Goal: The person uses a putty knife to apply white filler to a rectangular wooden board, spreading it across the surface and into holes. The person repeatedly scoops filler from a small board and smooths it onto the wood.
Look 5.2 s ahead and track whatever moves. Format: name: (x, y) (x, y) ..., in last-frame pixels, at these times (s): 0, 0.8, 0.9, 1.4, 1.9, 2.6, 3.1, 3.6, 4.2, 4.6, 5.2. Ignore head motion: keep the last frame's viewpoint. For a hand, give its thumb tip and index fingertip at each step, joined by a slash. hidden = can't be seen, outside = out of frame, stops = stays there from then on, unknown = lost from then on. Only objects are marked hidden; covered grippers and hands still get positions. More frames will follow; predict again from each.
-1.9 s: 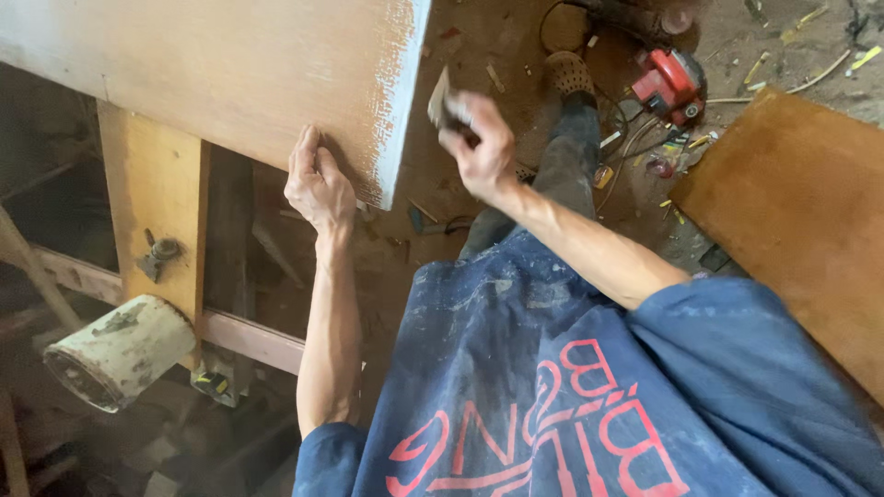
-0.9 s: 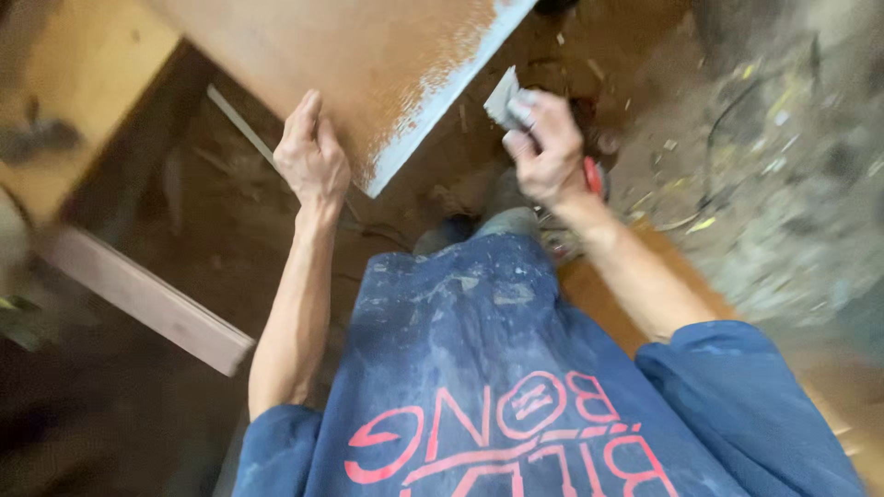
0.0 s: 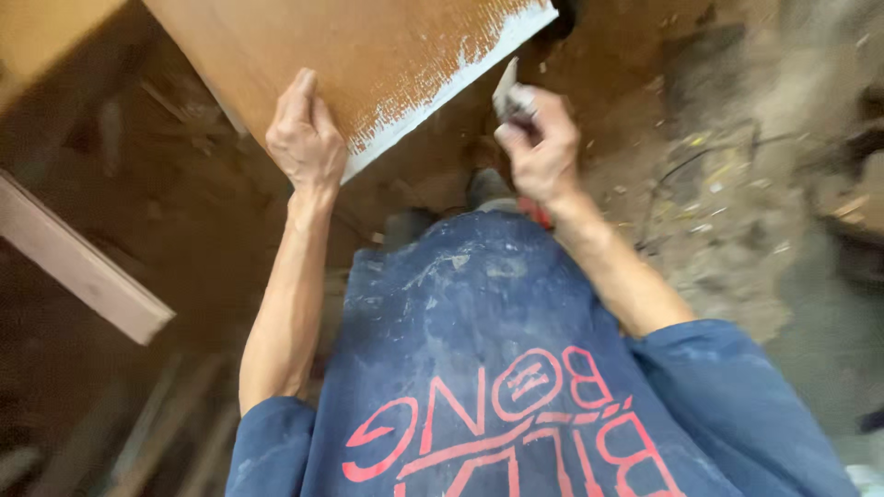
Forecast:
putty knife: (514, 105) (410, 106) (397, 131) (404, 143) (394, 161) (434, 128) (421, 132) (411, 137) (378, 113) (306, 71) (333, 113)
left hand: (311, 98)/(308, 73) (309, 82)/(317, 56) (308, 82)/(318, 57) (316, 80)/(325, 55) (320, 80)/(333, 57) (319, 78)/(330, 58) (309, 75)/(317, 51) (308, 65)/(315, 46) (188, 117)/(180, 92) (188, 132)/(181, 112) (201, 88)/(191, 58)
right hand: (499, 124)/(514, 86) (399, 119)/(412, 105) (392, 141)/(397, 125) (404, 157)/(409, 131) (388, 175)/(397, 157) (421, 149)/(437, 136) (407, 151)/(423, 136) (392, 149)/(408, 138) (401, 122)/(371, 101) (349, 65)/(298, 90) (345, 130)/(321, 98)

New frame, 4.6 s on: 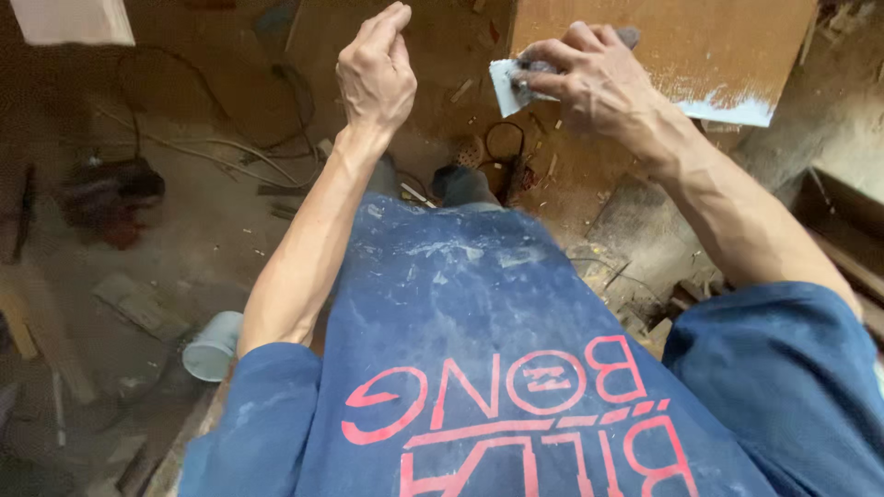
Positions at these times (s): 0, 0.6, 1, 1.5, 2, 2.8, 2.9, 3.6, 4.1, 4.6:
putty knife: (532, 79) (549, 135) (515, 155) (516, 146) (524, 149) (631, 63) (603, 40) (564, 101) (540, 140) (538, 153)
left hand: (395, 31)/(404, 11) (458, 20)/outside (521, 38)/(528, 38) (524, 33)/(555, 23) (522, 37)/(548, 28) (391, 66)/(399, 42) (370, 74)/(373, 52) (358, 78)/(360, 56) (422, 19)/(439, 1) (431, 23)/(449, 4)
right hand: (564, 103)/(515, 86) (539, 149)/(558, 121) (501, 160)/(527, 154) (498, 154)/(522, 151) (509, 154)/(530, 149) (661, 87)/(619, 73) (645, 54)/(593, 51) (523, 95)/(492, 73) (534, 150)/(546, 130) (522, 165)/(536, 153)

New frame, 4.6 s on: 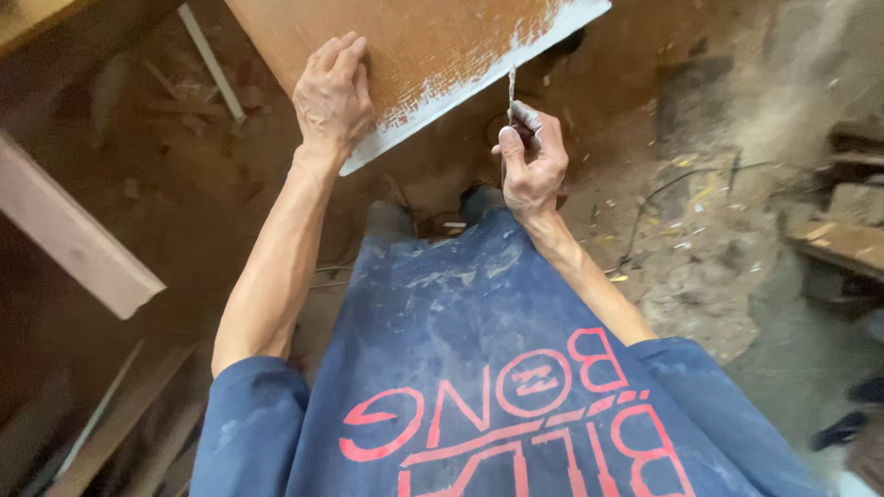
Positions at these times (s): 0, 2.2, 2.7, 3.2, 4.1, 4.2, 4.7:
putty knife: (515, 113) (419, 181) (417, 169) (398, 177) (433, 147) (441, 125) (420, 125)
right hand: (506, 135)/(514, 114) (400, 185)/(428, 175) (405, 166)/(420, 171) (392, 184)/(408, 185) (418, 154)/(437, 137) (419, 145)/(440, 130) (409, 138)/(427, 125)

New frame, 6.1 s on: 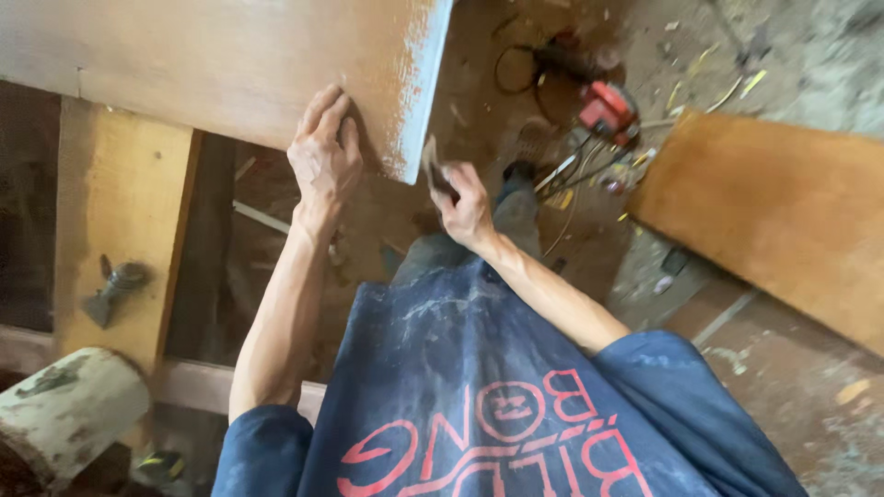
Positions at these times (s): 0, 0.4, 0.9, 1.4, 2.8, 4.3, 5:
putty knife: (437, 173) (546, 51) (427, 85) (396, 9) outside outside outside
wooden board with white filler edges: (242, 69) (242, 69) (242, 69) (242, 69) (242, 69) outside outside
left hand: (346, 117)/(345, 96) (350, 143)/(347, 129) (317, 146)/(329, 152) (322, 200)/(307, 190) (334, 143)/(322, 131) (200, 17)/(181, 34) (184, 29)/(236, 49)
right hand: (443, 189)/(445, 166) (547, 78)/(542, 53) (455, 47)/(426, 86) outside/(403, 21) outside outside outside

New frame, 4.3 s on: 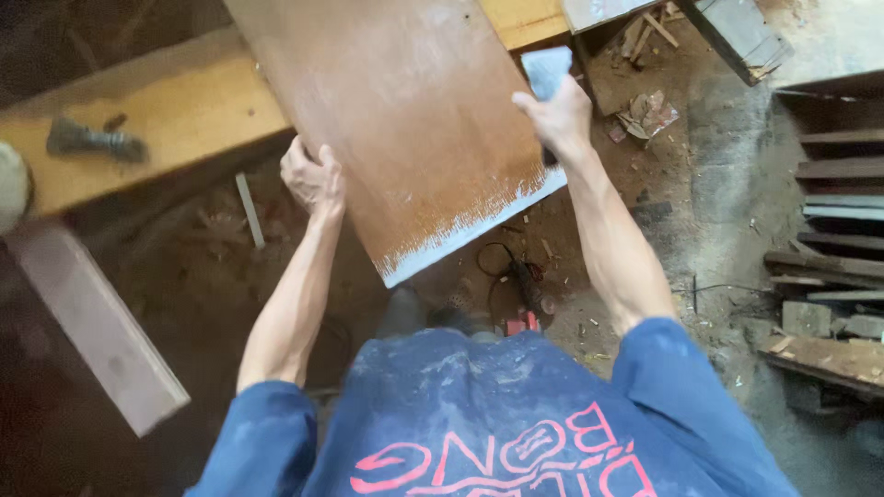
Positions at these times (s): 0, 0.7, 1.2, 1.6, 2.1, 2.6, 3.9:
putty knife: (550, 88) (525, 62) (547, 47) outside outside outside outside
wooden board with white filler edges: (401, 117) (388, 93) (391, 14) outside (514, 23) (502, 23) (536, 60)
left hand: (322, 152)/(297, 144) (301, 142)/(317, 170) (320, 143)/(343, 168) (367, 99)/(390, 128) (422, 101)/(433, 122) (430, 112)/(442, 130) (464, 102)/(459, 129)
right hand: (519, 99)/(545, 90) (504, 72)/(519, 66) (527, 57)/(547, 51) outside (665, 7)/outside (668, 7)/(686, 6) outside

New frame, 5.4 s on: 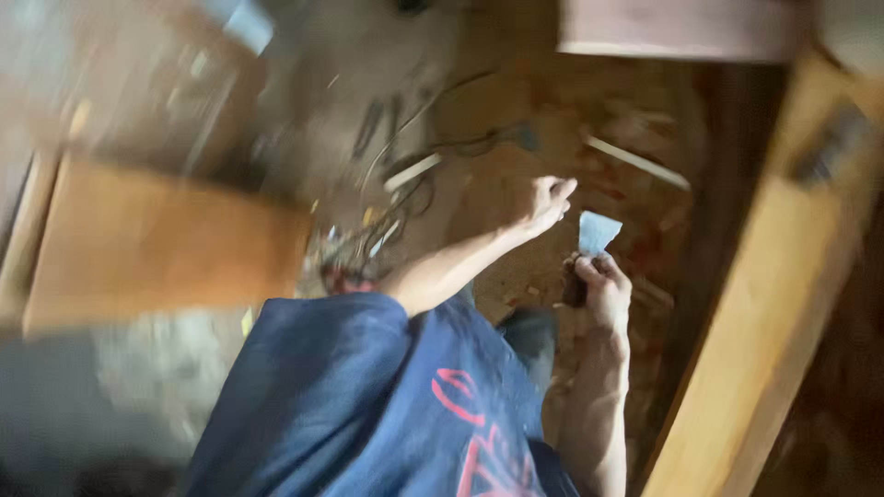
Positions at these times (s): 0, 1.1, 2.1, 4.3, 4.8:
putty knife: (590, 248) (244, 81) (145, 19) hidden hidden
plain brown wooden board: (166, 242) (206, 75) (122, 138) (280, 451) hidden
left hand: (571, 185)/(568, 199) (325, 96)/(331, 105) (143, 198)/(163, 195) (391, 395)/(395, 365) (357, 394)/(383, 384)
right hand: (584, 265)/(581, 258) (268, 81)/(247, 71) (186, 47)/(179, 40) unknown

